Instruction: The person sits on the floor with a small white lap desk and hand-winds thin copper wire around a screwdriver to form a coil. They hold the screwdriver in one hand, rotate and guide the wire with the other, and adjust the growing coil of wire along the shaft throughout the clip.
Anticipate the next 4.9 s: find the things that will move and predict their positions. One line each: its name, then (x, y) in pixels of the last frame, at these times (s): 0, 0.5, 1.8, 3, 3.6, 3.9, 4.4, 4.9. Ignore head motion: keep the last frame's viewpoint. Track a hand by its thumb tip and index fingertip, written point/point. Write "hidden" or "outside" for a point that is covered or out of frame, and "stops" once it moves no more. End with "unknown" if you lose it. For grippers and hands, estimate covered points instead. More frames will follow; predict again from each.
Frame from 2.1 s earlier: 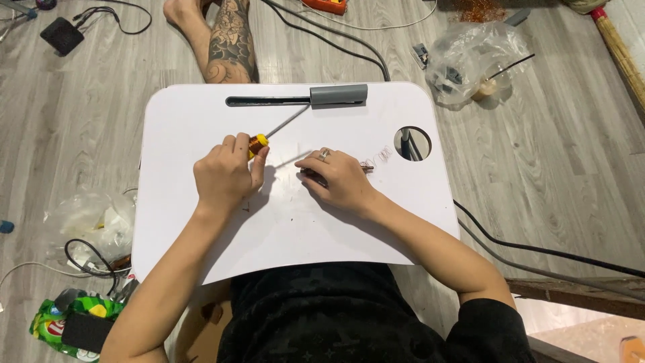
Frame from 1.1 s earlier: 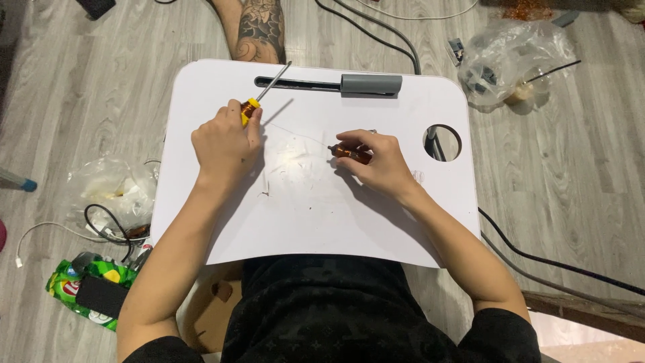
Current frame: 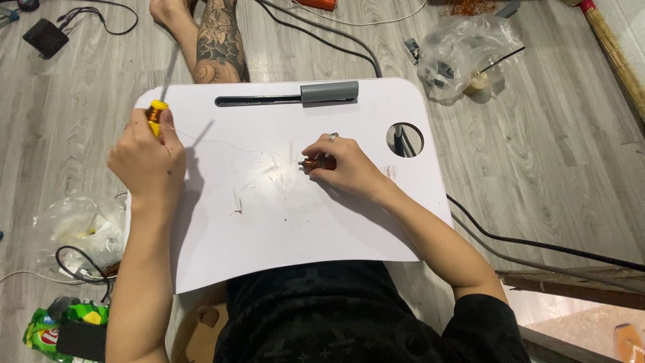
yellow and red handled screwdriver: (159, 106) (250, 142) (265, 140) (261, 188) (247, 175) (259, 137) (280, 169) (285, 209)
thin copper wire strand: (232, 146) (277, 162) (279, 196) (285, 172) (277, 180) (277, 184) (290, 182) (292, 189)
left hand: (162, 112)/(153, 121) (253, 147)/(234, 146) (267, 142)/(253, 121) (253, 175)/(233, 179) (230, 154)/(254, 176) (255, 153)/(250, 132) (278, 176)/(259, 166) (279, 198)/(261, 199)
right hand: (311, 176)/(303, 157) (301, 185)/(296, 178) (297, 214)/(288, 220) (309, 165)/(310, 166) (299, 185)/(297, 185) (295, 196)/(291, 196) (299, 188)/(295, 187) (302, 184)/(303, 182)

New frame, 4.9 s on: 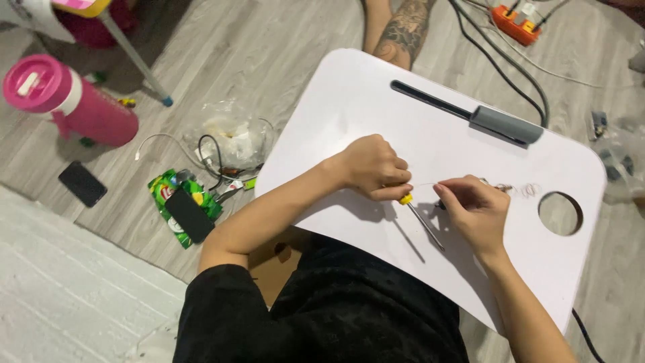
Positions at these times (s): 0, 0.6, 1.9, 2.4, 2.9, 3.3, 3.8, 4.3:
yellow and red handled screwdriver: (405, 200) (412, 215) (438, 154) (428, 148) (421, 152) (415, 167) (408, 167) (403, 184)
left hand: (408, 187)/(387, 180) (413, 195)/(394, 198) (421, 164)/(450, 140) (427, 158)/(425, 125) (417, 157)/(406, 136) (412, 160)/(394, 156) (407, 158)/(387, 154) (408, 171)/(382, 167)
right hand: (435, 187)/(439, 186) (447, 181)/(449, 179) (430, 189)/(424, 175) (423, 197)/(416, 186) (417, 198)/(413, 180) (418, 195)/(418, 189) (431, 189)/(429, 189) (431, 191)/(431, 188)

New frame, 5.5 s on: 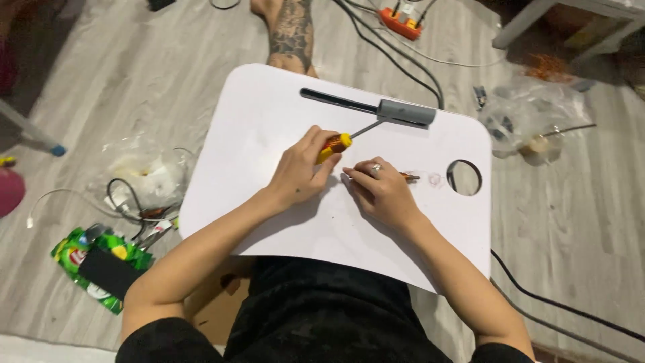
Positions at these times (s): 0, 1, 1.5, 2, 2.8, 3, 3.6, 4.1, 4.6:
yellow and red handled screwdriver: (344, 140) (321, 138) (280, 103) (323, 146) (349, 196) (350, 199) (359, 207) (346, 157) (338, 162)
copper-wound motor armature: (401, 177) (369, 165) (371, 173) (407, 177) stops
thin copper wire strand: hidden (339, 148) (318, 138) hidden hidden hidden (360, 186) (352, 169) (343, 178)
left hand: (339, 154)/(341, 137) (317, 143)/(316, 136) (282, 115)/(280, 104) (318, 155)/(322, 148) (345, 208)/(351, 203) (345, 210)/(350, 206) (359, 215)/(358, 211) (347, 171)/(349, 147) (336, 169)/(326, 161)
right hand: (349, 180)/(348, 174) (362, 170)/(364, 155) (363, 178)/(361, 164) (368, 183)/(360, 156) (364, 182)/(357, 186) (366, 182)/(360, 181) (369, 168)/(359, 170) (365, 175)/(356, 172) (355, 189)/(350, 187)

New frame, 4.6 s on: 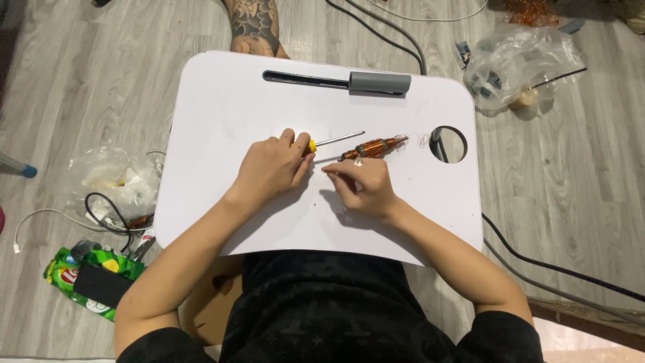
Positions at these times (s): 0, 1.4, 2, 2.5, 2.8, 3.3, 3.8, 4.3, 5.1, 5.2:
yellow and red handled screwdriver: (311, 146) (313, 150) (310, 147) (305, 144) (306, 149) (311, 193) (294, 142) (315, 145) (312, 154) (315, 156)
copper-wound motor armature: (374, 149) (374, 149) (374, 149) (374, 149) (374, 149) (374, 149) (374, 149) (374, 149) (329, 155) (325, 161)
left hand: (310, 154)/(300, 146) (320, 170)/(305, 144) (312, 156)/(298, 142) (301, 145)/(296, 143) (301, 147)/(286, 151) (310, 180)/(298, 185) (282, 134)/(304, 154) (310, 153)/(314, 128) (309, 156)/(299, 151) (308, 157)/(303, 148)
right hand: (329, 172)/(323, 171) (326, 177)/(316, 172) (328, 176)/(322, 169) (330, 162)/(328, 159) (337, 155)/(340, 159) (338, 171)/(338, 169) (331, 168)/(324, 166) (330, 170)/(324, 166) (334, 178)/(325, 162) (335, 181)/(326, 168)

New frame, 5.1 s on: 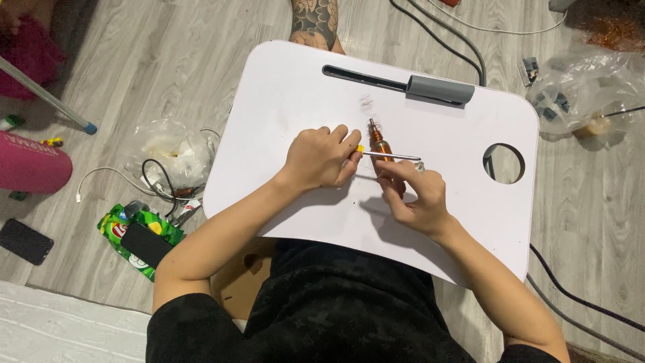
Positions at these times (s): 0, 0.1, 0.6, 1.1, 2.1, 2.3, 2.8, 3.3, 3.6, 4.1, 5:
yellow and red handled screwdriver: (360, 150) (362, 153) (360, 162) (361, 190) (358, 129) (359, 128) (358, 138) (354, 150) (348, 155) (350, 179) (361, 141)
copper-wound motor armature: (382, 153) (377, 159) (367, 177) (367, 177) (361, 177) (362, 177) (371, 218) stops
thin copper wire strand: hidden hidden hidden hidden (361, 153) (361, 154) (358, 157) (372, 155) (364, 157) (366, 166) (362, 156)
left hand: (357, 153)/(346, 146) (356, 153)/(351, 143) (353, 160)/(350, 148) (355, 178)/(367, 170) (356, 128)/(364, 139) (355, 127)/(363, 140) (368, 156)/(348, 138) (349, 151)/(345, 141) (344, 148)/(337, 143) (346, 161)/(361, 159) (364, 159)/(355, 125)
right hand: (380, 178)/(375, 160) (380, 181)/(375, 166) (387, 165)/(386, 161) (383, 164)/(382, 168) (389, 168)/(369, 160) (389, 168)/(369, 164) (371, 182)/(363, 177) (391, 162)/(386, 161) (384, 160)/(379, 158) (376, 166)/(378, 164) (374, 172)/(365, 166)

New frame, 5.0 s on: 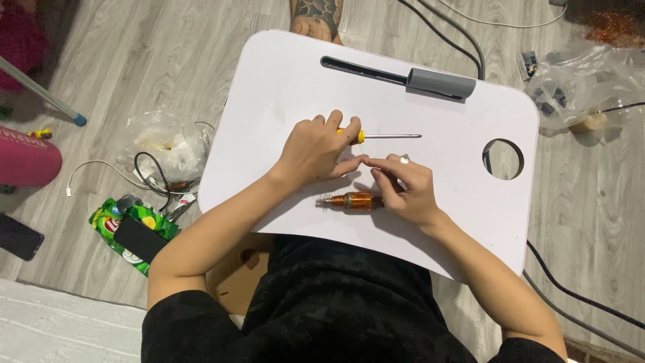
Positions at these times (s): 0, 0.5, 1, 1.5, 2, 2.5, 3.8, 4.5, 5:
yellow and red handled screwdriver: (360, 136) (356, 142) (358, 147) (354, 158) (364, 164) (369, 166) (370, 109) (368, 130) (353, 129)
thin copper wire strand: (361, 151) (367, 146) (372, 141) (370, 145) (377, 145) (380, 146) (376, 130) (370, 142) (371, 140)
left hand: (362, 154)/(354, 120) (352, 145)/(339, 138) (352, 145)/(343, 143) (349, 147)/(336, 149) (361, 156)/(362, 137) (367, 160)/(357, 146) (367, 122)/(370, 108) (367, 139)/(349, 127) (350, 125)/(333, 125)
right hand: (373, 168)/(364, 162) (383, 155)/(377, 148) (388, 142)/(384, 139) (388, 143)/(391, 144) (389, 145)/(390, 150) (393, 147)/(393, 152) (383, 137)/(378, 142) (380, 146)/(375, 146) (392, 141)/(386, 146)

